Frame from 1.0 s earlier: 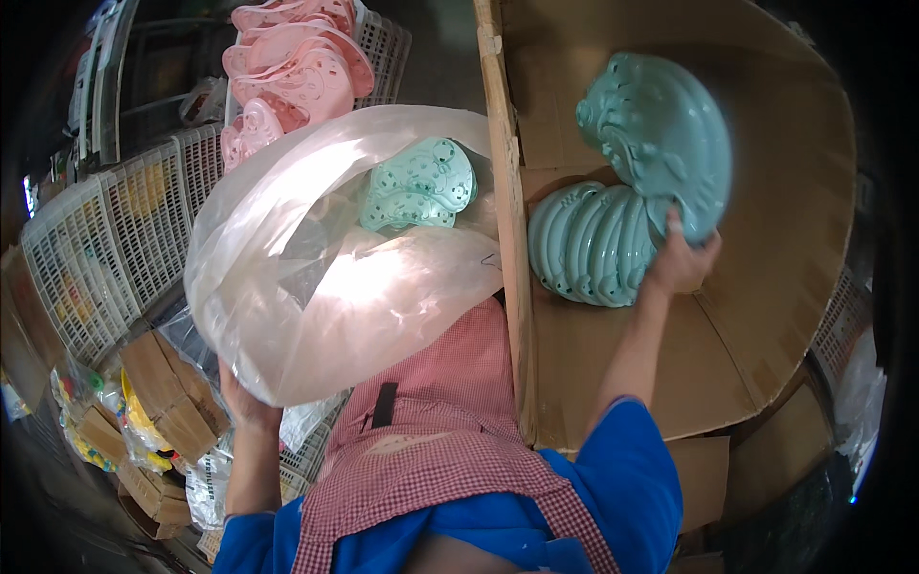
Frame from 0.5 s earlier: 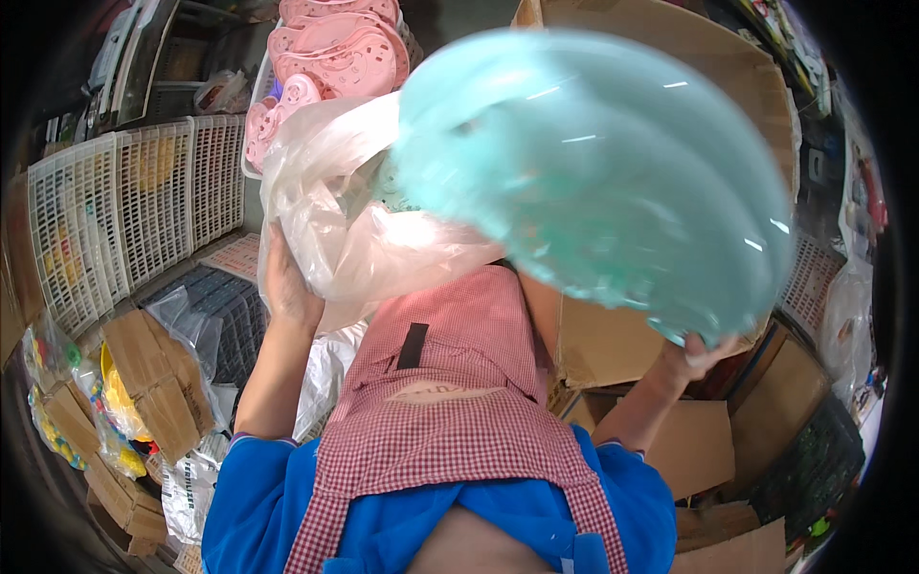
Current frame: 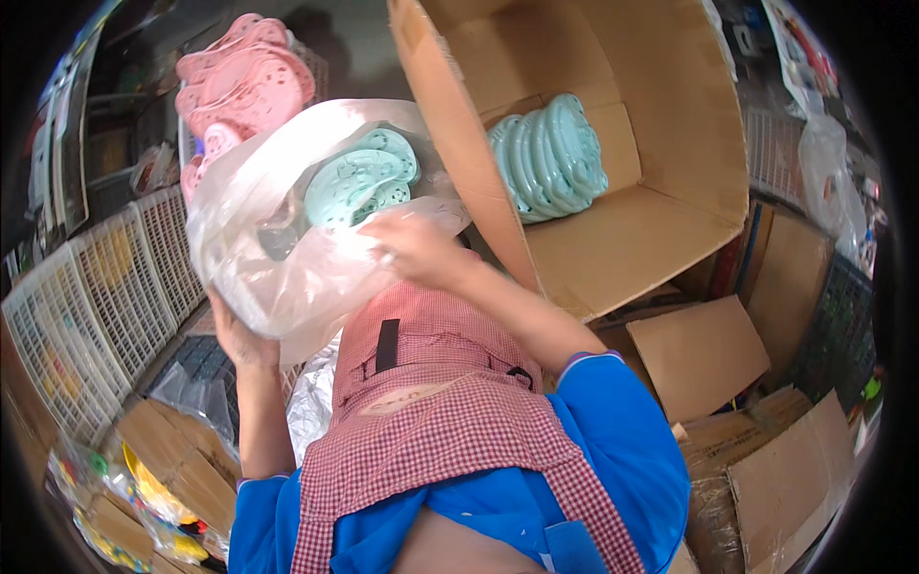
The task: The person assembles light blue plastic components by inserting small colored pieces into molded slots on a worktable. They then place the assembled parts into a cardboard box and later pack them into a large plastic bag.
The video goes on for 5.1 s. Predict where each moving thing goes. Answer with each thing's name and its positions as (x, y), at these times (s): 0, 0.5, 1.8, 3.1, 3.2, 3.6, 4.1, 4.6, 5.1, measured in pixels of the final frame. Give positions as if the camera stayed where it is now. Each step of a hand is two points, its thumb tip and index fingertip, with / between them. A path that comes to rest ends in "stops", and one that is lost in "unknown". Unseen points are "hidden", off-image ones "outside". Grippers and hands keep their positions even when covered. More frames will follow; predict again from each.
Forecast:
large translucent plastic bag: (309, 230) (294, 209) (301, 206) (292, 253) (273, 273) (255, 291) (252, 274) (283, 255) (312, 225)
stack of light blue plastic parts: (567, 154) (552, 163) (559, 141) (569, 181) (462, 177) (376, 188) (378, 212) (354, 208) (354, 208)
left hand: (209, 287)/(230, 257) (204, 277)/(220, 256) (225, 253)/(238, 238) (216, 249)/(241, 220) (208, 261)/(232, 228) (203, 290)/(225, 260) (185, 285)/(203, 258) (185, 313)/(202, 286) (189, 293)/(202, 275)
right hand: (386, 250)/(374, 226) (590, 190)/(582, 199) (613, 169)/(600, 168) (544, 422)/(704, 365) (462, 390)/(578, 299) (363, 267)/(321, 245) (376, 257)/(358, 265) (365, 255)/(353, 254) (543, 188)/(551, 179)

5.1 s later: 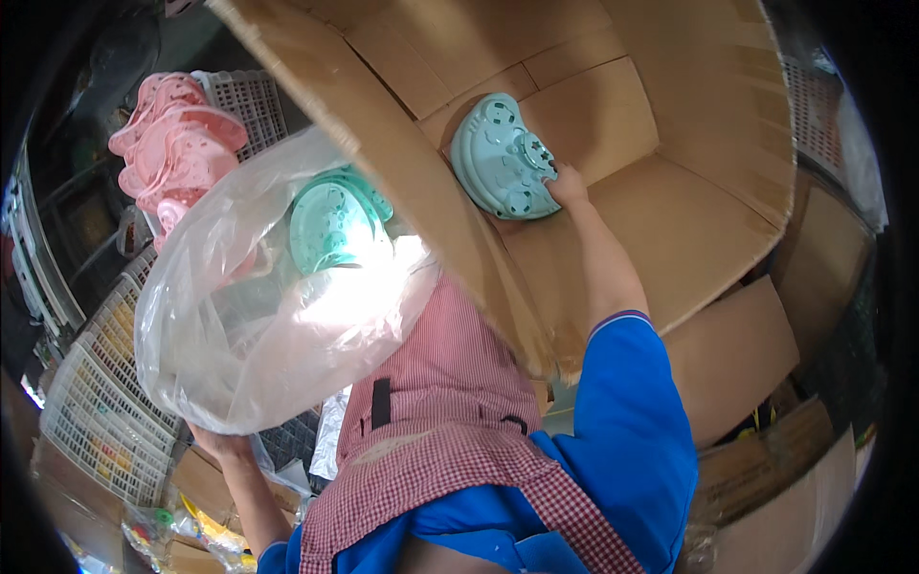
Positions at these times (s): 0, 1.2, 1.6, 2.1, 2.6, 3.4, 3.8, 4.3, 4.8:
large translucent plastic bag: (280, 287) (283, 312) (264, 383) (295, 367) (319, 420) (435, 505) (486, 563) (494, 547) (487, 541)
stack of light blue plastic parts: (503, 158) (677, 168) (299, 283) (353, 257) hidden hidden hidden hidden hidden
left hand: (184, 402)/(191, 375) (211, 396)/(217, 365) (212, 437)/(213, 405) (240, 500)/(242, 473) (335, 429)/(326, 400) outside outside/(518, 572) outside (486, 526)/(513, 524)
right hand: (544, 169)/(552, 155) (727, 270)/(735, 197) (343, 353)/(319, 328) (415, 278)/(419, 275) (354, 447)/(345, 437) (520, 442)/(516, 426) outside (513, 568)/(517, 571) (491, 556)/(493, 555)

